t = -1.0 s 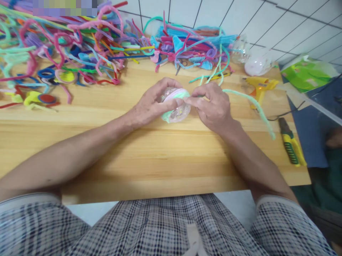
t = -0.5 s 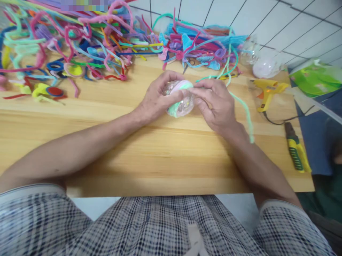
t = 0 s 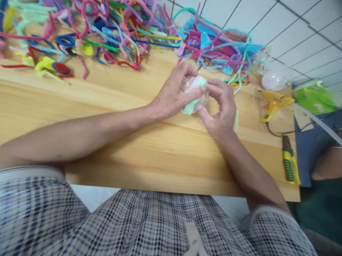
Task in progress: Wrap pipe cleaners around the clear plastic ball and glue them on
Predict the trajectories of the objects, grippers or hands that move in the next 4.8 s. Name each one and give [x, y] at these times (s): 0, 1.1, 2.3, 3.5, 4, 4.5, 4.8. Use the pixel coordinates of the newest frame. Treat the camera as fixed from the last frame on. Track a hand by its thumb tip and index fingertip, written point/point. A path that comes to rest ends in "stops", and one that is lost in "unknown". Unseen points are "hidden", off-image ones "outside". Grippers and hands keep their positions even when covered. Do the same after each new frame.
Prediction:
mint green pipe cleaner: [236, 117] [203, 84] [208, 87] [231, 76] [230, 85] [228, 84] [230, 82]
left hand: [207, 88]/[196, 80] [208, 92]/[198, 82] [207, 94]/[197, 81] [203, 95]/[194, 81] [200, 102]/[196, 83] [200, 104]/[197, 84] [200, 105]/[200, 88]
right hand: [194, 108]/[202, 87] [193, 110]/[202, 88] [195, 111]/[208, 86] [220, 95]/[216, 100] [199, 110]/[203, 90] [196, 113]/[200, 94] [196, 113]/[201, 93]

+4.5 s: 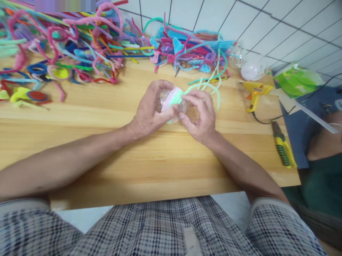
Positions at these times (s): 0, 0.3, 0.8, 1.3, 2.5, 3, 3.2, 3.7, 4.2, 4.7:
mint green pipe cleaner: [200, 85] [202, 82] [198, 87] [195, 85] [180, 91] [179, 94] stops

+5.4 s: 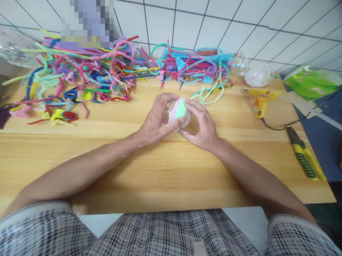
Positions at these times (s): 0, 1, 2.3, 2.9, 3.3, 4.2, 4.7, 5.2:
mint green pipe cleaner: [182, 106] [183, 106] [182, 106] [189, 104] [191, 99] stops
left hand: [183, 121]/[180, 100] [181, 118]/[180, 102] [183, 116]/[180, 103] [183, 114]/[180, 102] stops
right hand: [177, 131]/[184, 104] [176, 133]/[187, 104] [178, 129]/[182, 109] [179, 128]/[187, 109] [190, 127]/[191, 126] [187, 127]/[188, 127] [187, 127]/[191, 130] [188, 128]/[192, 131]

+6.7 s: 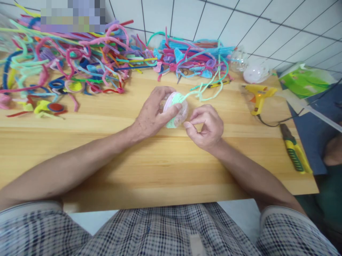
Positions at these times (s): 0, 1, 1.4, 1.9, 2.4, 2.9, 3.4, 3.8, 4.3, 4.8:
mint green pipe cleaner: [191, 92] [183, 103] [181, 104] [183, 102] [183, 102] [181, 103] stops
left hand: [180, 107]/[177, 95] [182, 115]/[180, 98] [180, 115]/[179, 98] [181, 112]/[177, 98] [180, 112]/[177, 98] [178, 112]/[177, 97] [180, 112]/[179, 95] [183, 115]/[180, 98] [182, 113]/[180, 98] [181, 113]/[177, 98]
right hand: [184, 122]/[189, 126] [181, 123]/[184, 104] [182, 122]/[181, 106] [181, 123]/[186, 99] [187, 115]/[182, 103] [184, 120]/[179, 103] [176, 128]/[180, 101] [176, 125]/[182, 104] [174, 128]/[181, 104] [172, 130]/[183, 101]

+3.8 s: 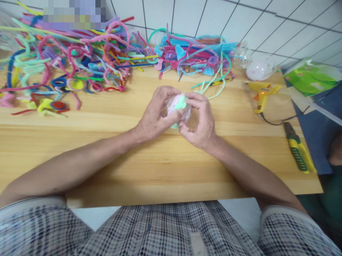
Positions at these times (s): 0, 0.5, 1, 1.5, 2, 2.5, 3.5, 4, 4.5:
left hand: [184, 113]/[181, 95] [183, 111]/[181, 96] [182, 110]/[178, 95] [181, 111]/[176, 93] [182, 107]/[176, 97] [177, 106]/[175, 93] stops
right hand: [177, 123]/[183, 101] [175, 126]/[183, 102] [173, 128]/[184, 99] [173, 127]/[184, 97] [172, 129]/[183, 98] [174, 127]/[182, 96] stops

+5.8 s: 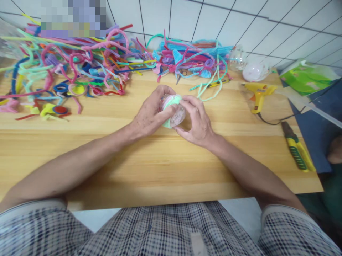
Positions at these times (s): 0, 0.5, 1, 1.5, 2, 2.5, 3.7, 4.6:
mint green pipe cleaner: [177, 99] [178, 97] [179, 101] [179, 102] [179, 103] [178, 106] [175, 111] [176, 114]
left hand: [176, 108]/[175, 97] [176, 106]/[174, 95] [177, 112]/[178, 95] [178, 113]/[180, 96] [178, 114]/[180, 97] [181, 123]/[183, 96] [177, 126]/[186, 103] [173, 129]/[183, 110]
right hand: [173, 127]/[176, 102] [175, 127]/[179, 100] [173, 127]/[181, 102] [173, 128]/[181, 103] [173, 128]/[181, 104] [174, 126]/[182, 103] [171, 128]/[184, 97] [175, 130]/[183, 104]

